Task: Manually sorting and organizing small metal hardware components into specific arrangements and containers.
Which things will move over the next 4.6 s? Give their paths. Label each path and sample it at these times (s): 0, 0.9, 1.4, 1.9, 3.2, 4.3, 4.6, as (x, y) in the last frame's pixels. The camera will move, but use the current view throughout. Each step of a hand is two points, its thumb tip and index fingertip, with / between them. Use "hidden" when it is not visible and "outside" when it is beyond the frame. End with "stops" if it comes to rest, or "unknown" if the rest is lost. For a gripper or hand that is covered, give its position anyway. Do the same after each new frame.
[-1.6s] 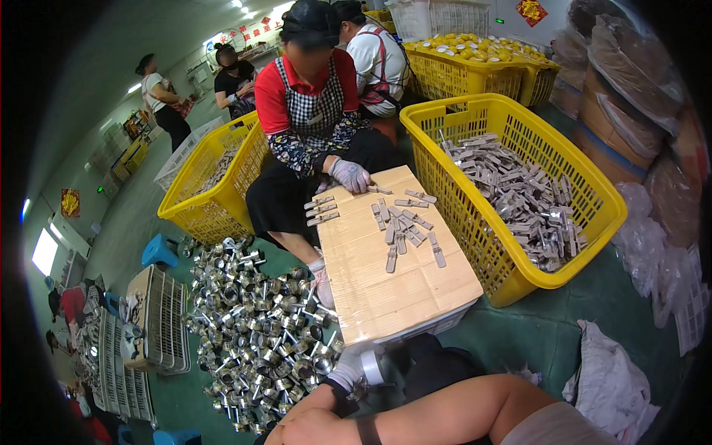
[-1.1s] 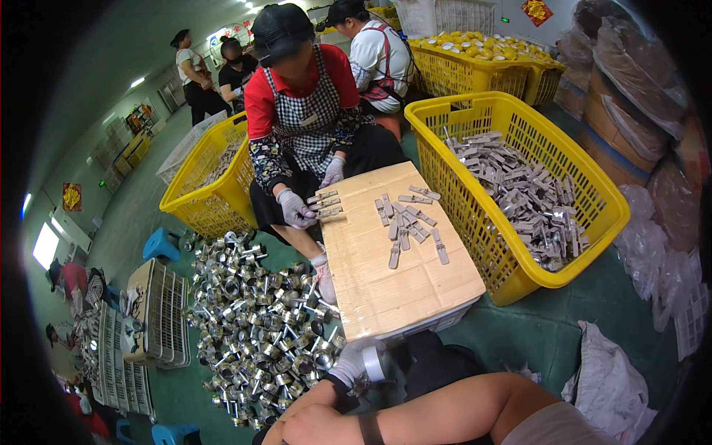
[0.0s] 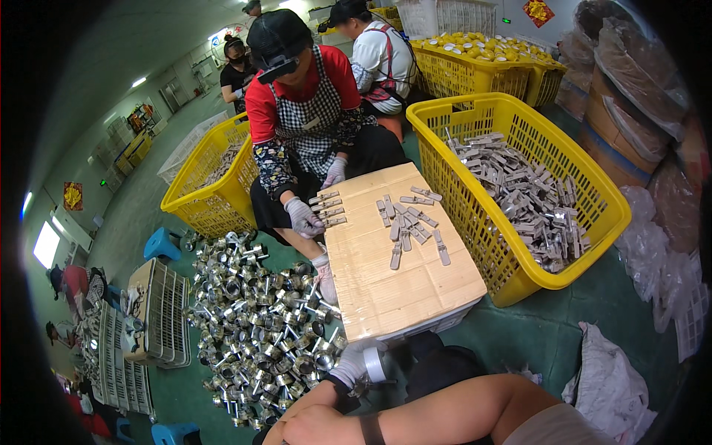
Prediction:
right hand: outside (306, 444)/(315, 443) (302, 441)/(310, 440) (294, 437)/(294, 434) (284, 435)/(289, 433) stops

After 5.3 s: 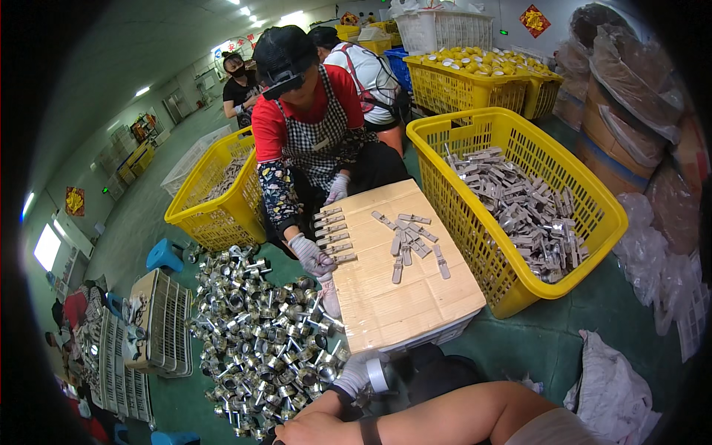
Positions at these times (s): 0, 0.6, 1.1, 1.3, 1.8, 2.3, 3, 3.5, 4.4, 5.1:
right hand: (291, 442)/(296, 442) (290, 442)/(296, 440) (291, 444)/(296, 442) (291, 444)/(297, 444) outside outside/(293, 442) (297, 443)/(301, 443) (297, 442)/(301, 442) (306, 444)/(296, 437) outside/(300, 441)

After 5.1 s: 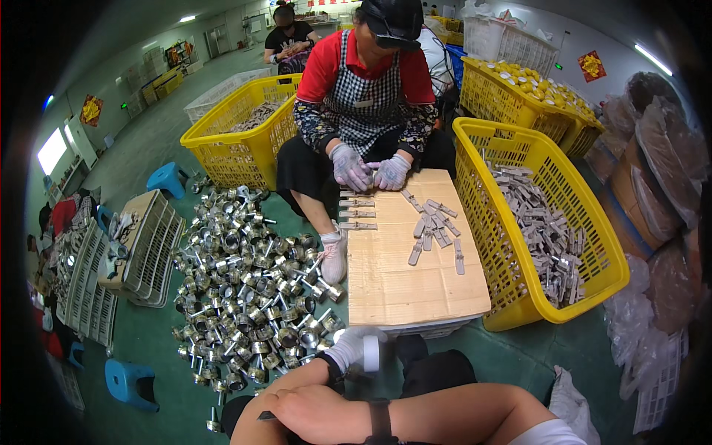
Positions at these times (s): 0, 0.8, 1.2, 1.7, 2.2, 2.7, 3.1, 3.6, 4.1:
small dark blade: (266, 415) (284, 410) hidden hidden hidden hidden hidden hidden hidden
left hand: (380, 344)/(384, 338) (381, 346)/(384, 335) (380, 338)/(386, 334) (388, 334)/(393, 326) (381, 341)/(390, 333) (381, 341)/(386, 332) (376, 331)/(384, 326) (376, 332)/(388, 330) (375, 334)/(386, 333)
right hand: (290, 417)/(280, 409) (306, 412)/(299, 407) (348, 385)/(357, 378) (380, 345)/(385, 350) (378, 354)/(379, 364) (375, 357)/(377, 368) (375, 355)/(378, 362) (381, 351)/(379, 366) (378, 353)/(374, 367)

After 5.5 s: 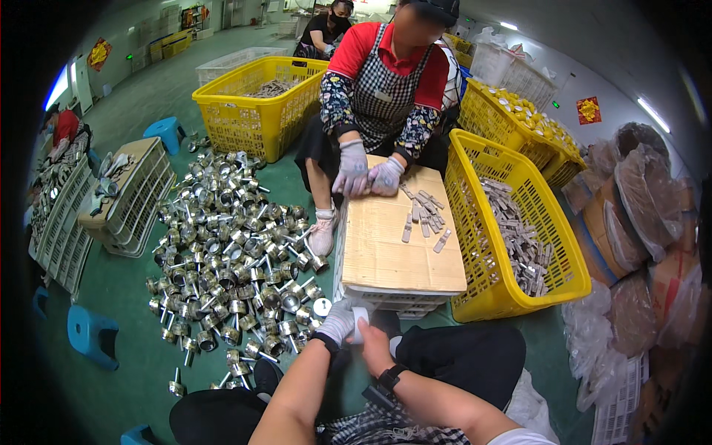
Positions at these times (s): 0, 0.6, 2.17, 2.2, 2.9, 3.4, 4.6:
small dark blade: hidden hidden hidden hidden hidden (395, 277) (368, 285)
right hand: (362, 321)/(352, 336) (359, 320)/(354, 329) (358, 322)/(354, 332) (359, 322)/(355, 332) (358, 323)/(354, 332) (396, 277)/(394, 289) (379, 294)/(380, 292)

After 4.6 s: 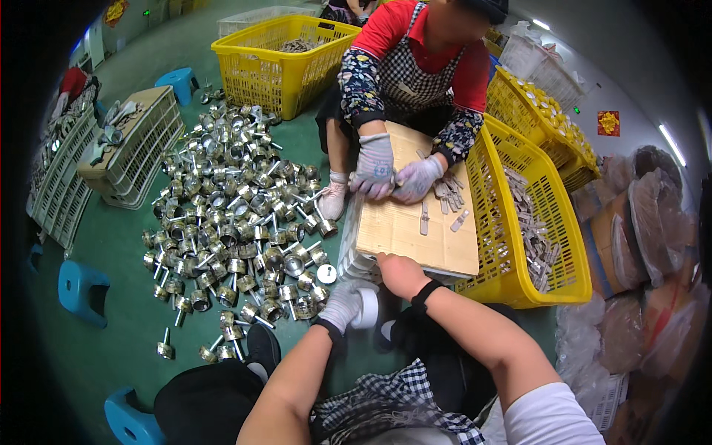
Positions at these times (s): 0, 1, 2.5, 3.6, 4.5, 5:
white tape roll: (365, 308) (368, 208) (346, 185) (346, 182) (356, 187) (350, 186)
small dark blade: (375, 256) (205, 273) hidden hidden (222, 283) hidden
left hand: (366, 296)/(375, 291) (378, 194)/(382, 187) (352, 167)/(360, 165) (360, 173)/(362, 170) (362, 170)/(369, 164) (356, 166)/(365, 167)
right hand: (386, 267)/(387, 265) (233, 283)/(228, 261) (216, 286)/(232, 270) (216, 287)/(230, 267) (226, 295)/(242, 276) (218, 298)/(238, 284)

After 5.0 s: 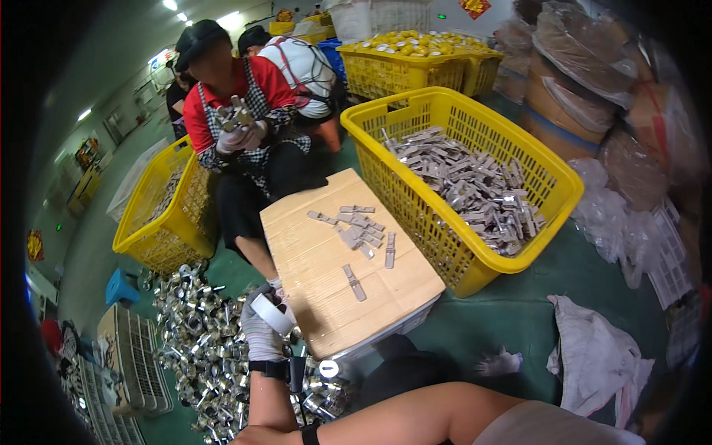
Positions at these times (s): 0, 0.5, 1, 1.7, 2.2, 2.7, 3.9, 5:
white tape roll: (273, 315) (271, 315) (270, 313) (262, 320) (268, 315) (266, 315) (273, 315) (297, 290)
small dark blade: hidden hidden hidden hidden outside outside outside (311, 265)
left hand: (263, 295)/(271, 289) (263, 296)/(267, 290) (263, 294)/(267, 289) (267, 297)/(266, 296) (253, 296)/(259, 288) (252, 297)/(256, 287) (269, 296)/(265, 286) (297, 270)/(295, 264)
right hand: outside outside outside outside outside outside outside (299, 271)/(296, 283)

